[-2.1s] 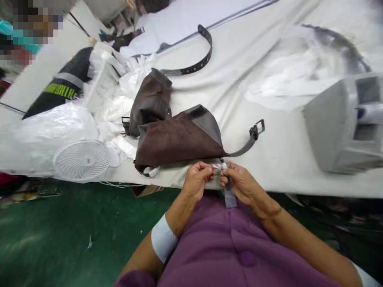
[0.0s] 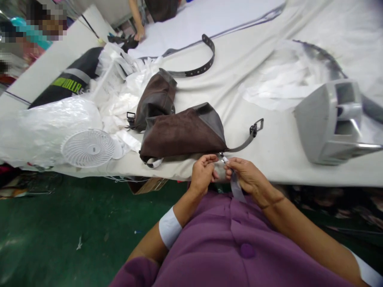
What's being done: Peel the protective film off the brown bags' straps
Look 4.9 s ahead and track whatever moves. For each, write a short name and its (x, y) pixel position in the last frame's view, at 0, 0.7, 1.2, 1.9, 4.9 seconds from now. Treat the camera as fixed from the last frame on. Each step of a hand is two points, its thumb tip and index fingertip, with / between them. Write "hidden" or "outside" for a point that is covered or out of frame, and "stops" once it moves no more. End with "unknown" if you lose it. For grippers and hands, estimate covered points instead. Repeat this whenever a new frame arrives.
brown suede bag with strap: (183, 134) (182, 135) (182, 135) (182, 136) (206, 78)
translucent protective film strip: (233, 180) (232, 180) (223, 160) (234, 183) hidden
left hand: (215, 166)/(216, 158) (221, 162)/(218, 165) (224, 163)/(222, 166) (217, 172)/(224, 164) (197, 134)/(184, 96)
right hand: (223, 165)/(227, 164) (222, 163)/(226, 166) (225, 162)/(227, 168) (224, 163)/(227, 165) (250, 60)/(242, 67)

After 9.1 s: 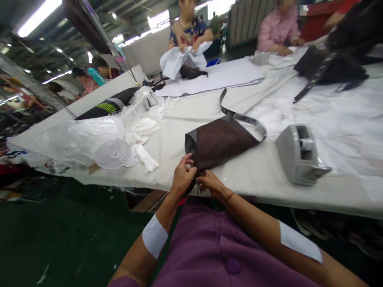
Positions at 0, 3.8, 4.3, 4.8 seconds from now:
translucent protective film strip: hidden (246, 159) (243, 187) (248, 167)
left hand: (195, 170)/(192, 155) (247, 147)/(249, 150) (250, 165)/(251, 170) (245, 165)/(241, 167)

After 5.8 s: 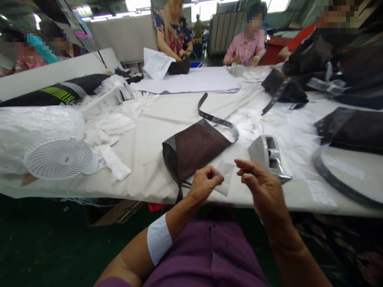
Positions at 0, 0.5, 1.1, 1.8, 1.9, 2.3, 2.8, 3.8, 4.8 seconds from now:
translucent protective film strip: (224, 177) (222, 174) (222, 182) (224, 183) (223, 184) (225, 186) (232, 200) (209, 213) (197, 212)
left hand: (224, 178)/(219, 180) (222, 176)/(216, 177) (218, 177)/(216, 168) (221, 184)/(223, 179) (222, 185)/(225, 179) (224, 189)/(227, 184) (196, 208)/(192, 194) (192, 188)/(191, 187) (190, 195)/(187, 200)

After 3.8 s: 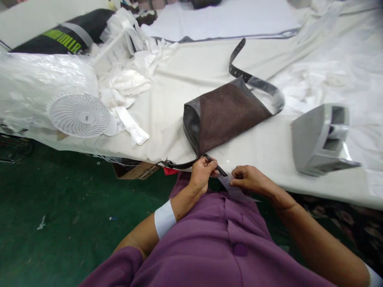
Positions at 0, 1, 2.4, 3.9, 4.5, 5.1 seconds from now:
brown suede bag with strap: (224, 116) (220, 118) (220, 113) (226, 110) (234, 112) (230, 113)
translucent protective film strip: (232, 187) (218, 185) (217, 176) (210, 180) (206, 184) (208, 185)
left hand: (218, 161)/(215, 160) (214, 168)/(209, 172) (204, 160)/(204, 162) (205, 161)/(205, 162) (207, 162)/(201, 161) (207, 164)/(203, 162)
right hand: (231, 182)/(235, 185) (217, 179)/(224, 183) (204, 157)/(209, 161) (204, 161)/(208, 160) (204, 159)/(207, 159) (202, 159)/(204, 160)

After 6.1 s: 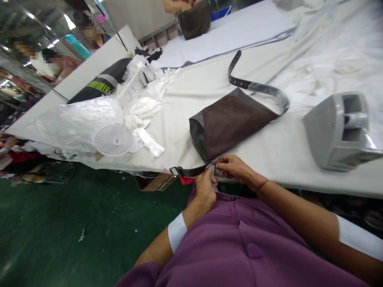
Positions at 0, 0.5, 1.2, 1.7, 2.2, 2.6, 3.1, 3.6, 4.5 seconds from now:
brown suede bag with strap: (230, 123) (230, 123) (230, 124) (231, 124) (231, 123) (229, 124) (224, 126) stops
translucent protective film strip: (214, 177) (212, 178) (217, 188) (222, 185) (222, 187) (219, 186) (220, 184) (221, 186) (218, 184)
left hand: (213, 167)/(211, 170) (212, 168)/(207, 171) (216, 167)/(211, 170) (220, 170)/(220, 170) (221, 169)/(217, 167) (222, 172)/(217, 173) (219, 170)/(215, 169) stops
right hand: (216, 166)/(216, 166) (210, 167)/(214, 167) (214, 168)/(217, 169) (218, 169)/(224, 169) (218, 169)/(219, 168) (221, 168)/(221, 167) outside (378, 132)/(378, 133) (360, 130)/(369, 129)

